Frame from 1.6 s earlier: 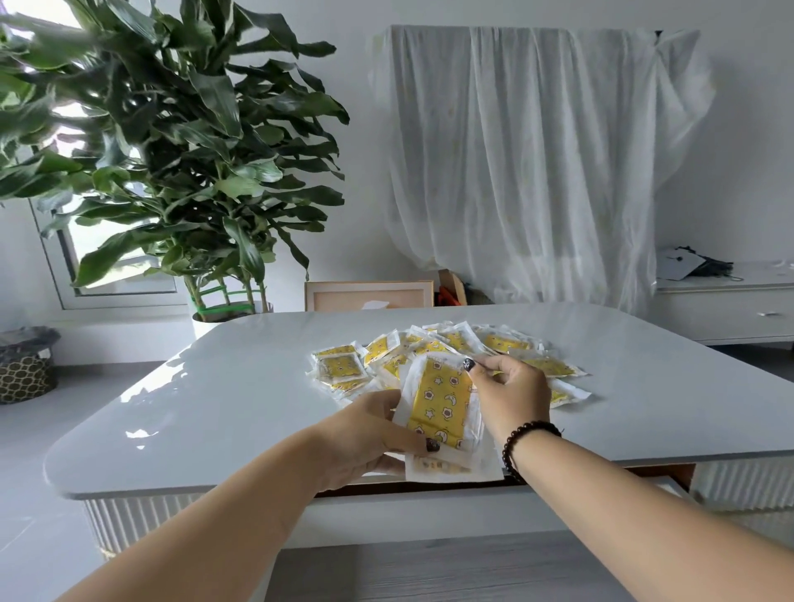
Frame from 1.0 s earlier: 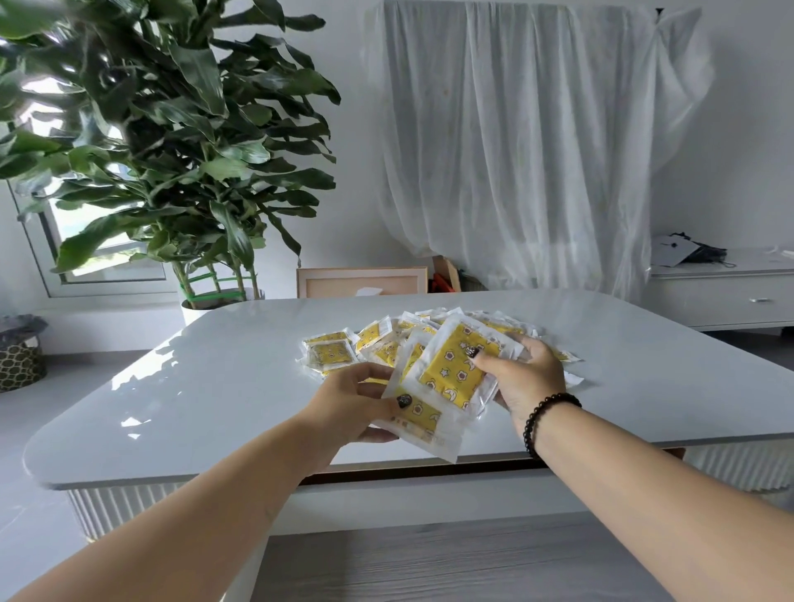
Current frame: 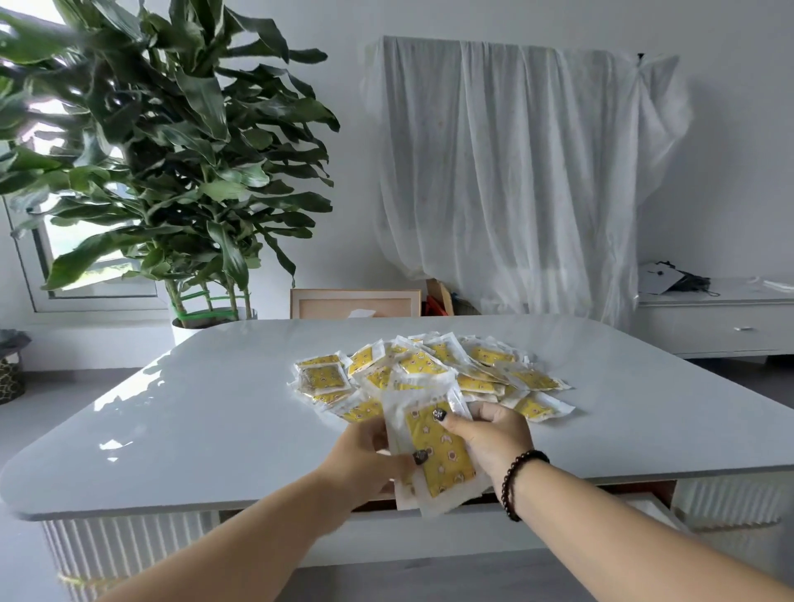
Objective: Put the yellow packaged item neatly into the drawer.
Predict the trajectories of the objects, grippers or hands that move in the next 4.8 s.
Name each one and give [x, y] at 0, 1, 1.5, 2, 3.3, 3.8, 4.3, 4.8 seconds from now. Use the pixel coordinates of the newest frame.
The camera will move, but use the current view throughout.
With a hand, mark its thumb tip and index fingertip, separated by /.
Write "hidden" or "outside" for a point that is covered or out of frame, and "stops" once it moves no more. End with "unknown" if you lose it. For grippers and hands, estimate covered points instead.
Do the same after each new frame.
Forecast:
stack of yellow packets: [437, 447] [381, 411] [334, 389] [327, 389] [304, 380] [329, 409] [328, 452] [339, 444]
stack of yellow packets: hidden [424, 384] [413, 393] [385, 417] [401, 388] [400, 401] [403, 423] [411, 432]
left hand: [417, 464]/[420, 434] [384, 424]/[379, 402] [329, 405]/[331, 382] [331, 396]/[327, 386] [317, 386]/[303, 379] [325, 416]/[334, 384] [340, 452]/[331, 420] [329, 430]/[339, 407]
right hand: [438, 417]/[447, 421] [391, 420]/[397, 387] [415, 394]/[431, 372] [390, 415]/[391, 397] [399, 395]/[418, 363] [401, 402]/[413, 380] [424, 419]/[405, 396] [434, 431]/[424, 419]

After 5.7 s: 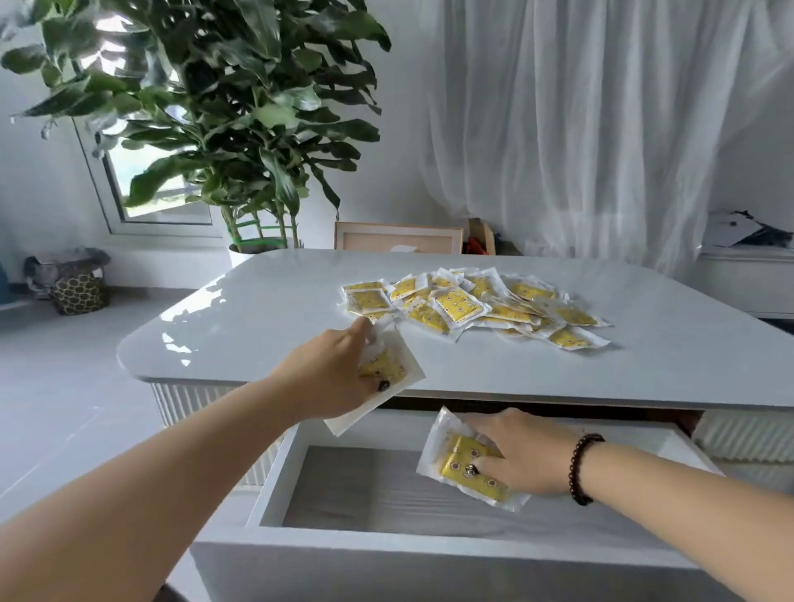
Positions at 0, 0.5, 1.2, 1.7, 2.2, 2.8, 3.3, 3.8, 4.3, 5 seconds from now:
stack of yellow packets: [378, 372] [359, 403] [309, 375] [287, 372] [300, 375] [331, 379] [350, 416] [374, 379] [399, 472] [392, 489]
stack of yellow packets: [471, 464] [452, 497] [351, 478] [337, 483] stops
left hand: [380, 373]/[373, 335] [354, 408]/[353, 366] [289, 356]/[281, 348] [266, 353]/[263, 341] [281, 356]/[278, 345] [313, 366]/[317, 360] [321, 389]/[332, 366] [345, 387]/[341, 376] [315, 469]/[334, 456] [331, 503]/[348, 477]
right hand: [472, 456]/[476, 450] [451, 507]/[435, 484] [341, 440]/[355, 438] [321, 465]/[333, 457] [330, 487]/[346, 469] [323, 401]/[317, 397] [359, 407]/[359, 399] [370, 384]/[367, 379] [395, 476]/[397, 469] [393, 480]/[403, 468]

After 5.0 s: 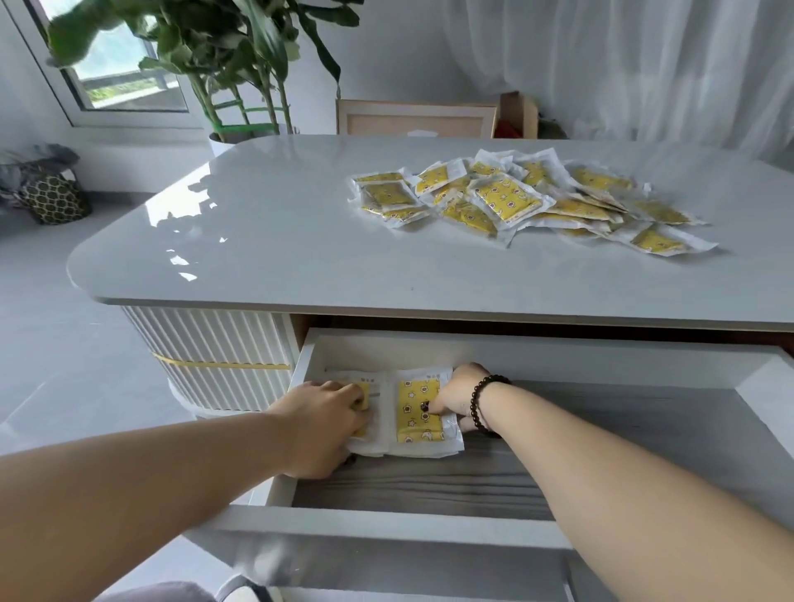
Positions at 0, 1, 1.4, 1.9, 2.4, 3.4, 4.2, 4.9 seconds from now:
stack of yellow packets: hidden [471, 212] [471, 212] [474, 211] [475, 217] [463, 176] [471, 202] [431, 176]
left hand: [358, 441]/[375, 409] [414, 242]/[421, 256] [408, 213]/[411, 214] [455, 199]/[445, 201] [475, 223]/[447, 181] [450, 196]/[434, 179] [465, 214]/[464, 196] [432, 187]/[419, 174]
right hand: [428, 411]/[440, 398] [571, 258]/[579, 265] [529, 218]/[536, 224] [503, 208]/[539, 194] [503, 218]/[524, 211] [537, 196]/[526, 172] [503, 215]/[500, 177] [522, 215]/[537, 201]

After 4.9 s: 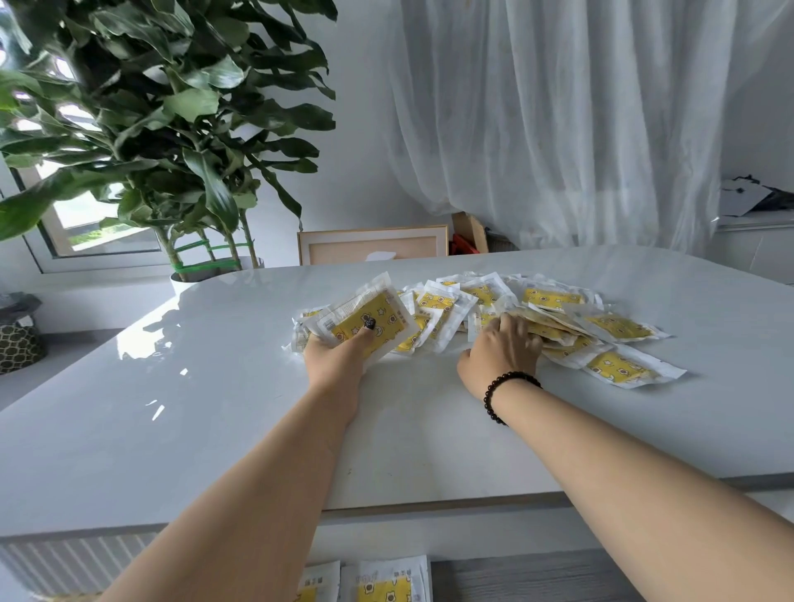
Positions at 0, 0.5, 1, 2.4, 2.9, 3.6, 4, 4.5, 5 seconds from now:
stack of yellow packets: hidden hidden hidden hidden [491, 326] [442, 330] [421, 345] [427, 344] [440, 343]
stack of yellow packets: [370, 323] [371, 324] [378, 334] [434, 348] [403, 332] [393, 341] [412, 343] [420, 343] [431, 343]
left hand: [375, 331]/[360, 318] [376, 331]/[359, 321] [357, 341]/[329, 286] [395, 330]/[393, 334] [355, 325]/[355, 323] [360, 320]/[362, 321] [392, 305]/[392, 327] [415, 327]/[401, 328] [430, 348]/[418, 336]
right hand: [476, 347]/[490, 329] [472, 342]/[481, 328] [440, 352]/[465, 333] [489, 315]/[497, 306] [480, 342]/[518, 308] [455, 326]/[452, 299] [440, 352]/[426, 305] [435, 344]/[463, 286] [458, 348]/[430, 305]

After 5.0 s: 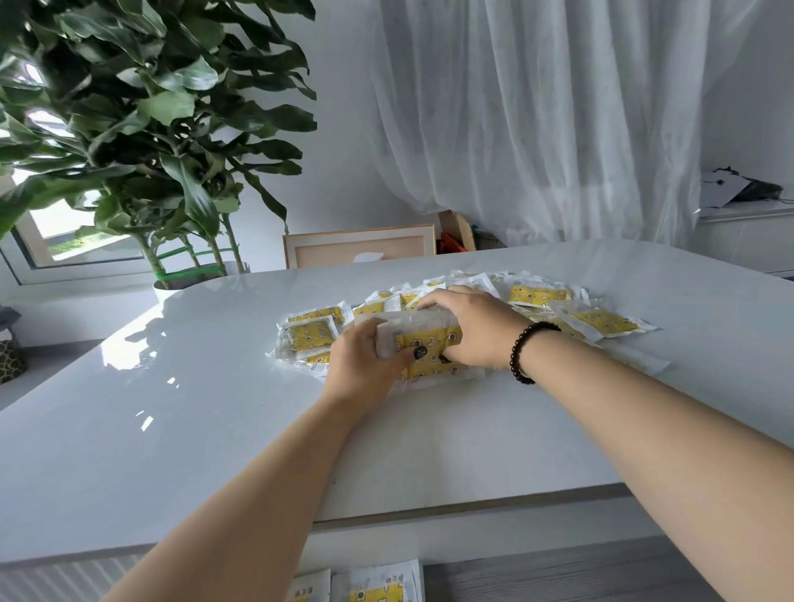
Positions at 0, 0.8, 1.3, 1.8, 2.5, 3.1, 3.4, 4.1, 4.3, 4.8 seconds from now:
stack of yellow packets: [424, 345] [450, 367] [420, 416] outside outside outside outside stops
stack of yellow packets: [416, 345] [376, 363] [363, 404] [351, 508] outside outside outside outside outside outside
left hand: [416, 350]/[403, 338] [376, 361]/[361, 289] [369, 408]/[361, 378] [335, 517]/[318, 485] outside outside/[245, 561] outside/[258, 559] outside/[383, 593] outside/[387, 593] outside
right hand: [444, 349]/[414, 306] [444, 368]/[449, 353] [439, 408]/[430, 391] [491, 597]/[496, 587] [481, 582]/[491, 552] [463, 601]/[478, 599] [458, 559]/[471, 554] [471, 574]/[474, 576] [482, 582]/outside outside

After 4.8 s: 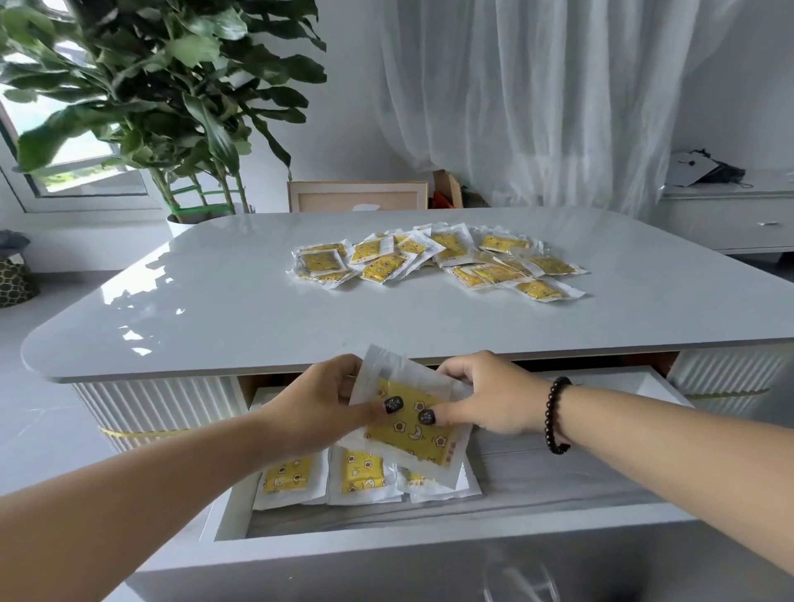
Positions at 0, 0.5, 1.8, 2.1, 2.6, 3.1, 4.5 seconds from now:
stack of yellow packets: [412, 420] [438, 450] [483, 462] [484, 462] [485, 463] [488, 446] [488, 446]
left hand: [391, 406]/[387, 387] [396, 436]/[392, 420] [421, 488]/[455, 448] [434, 490]/[456, 446] [439, 474]/[453, 440] [440, 365]/[425, 385] [315, 261]/[290, 263]
right hand: [421, 417]/[424, 400] [433, 437]/[446, 420] [487, 443]/[499, 431] [506, 436]/[506, 426] [506, 430]/[509, 429] [509, 416]/[529, 422] [405, 262]/[404, 261]

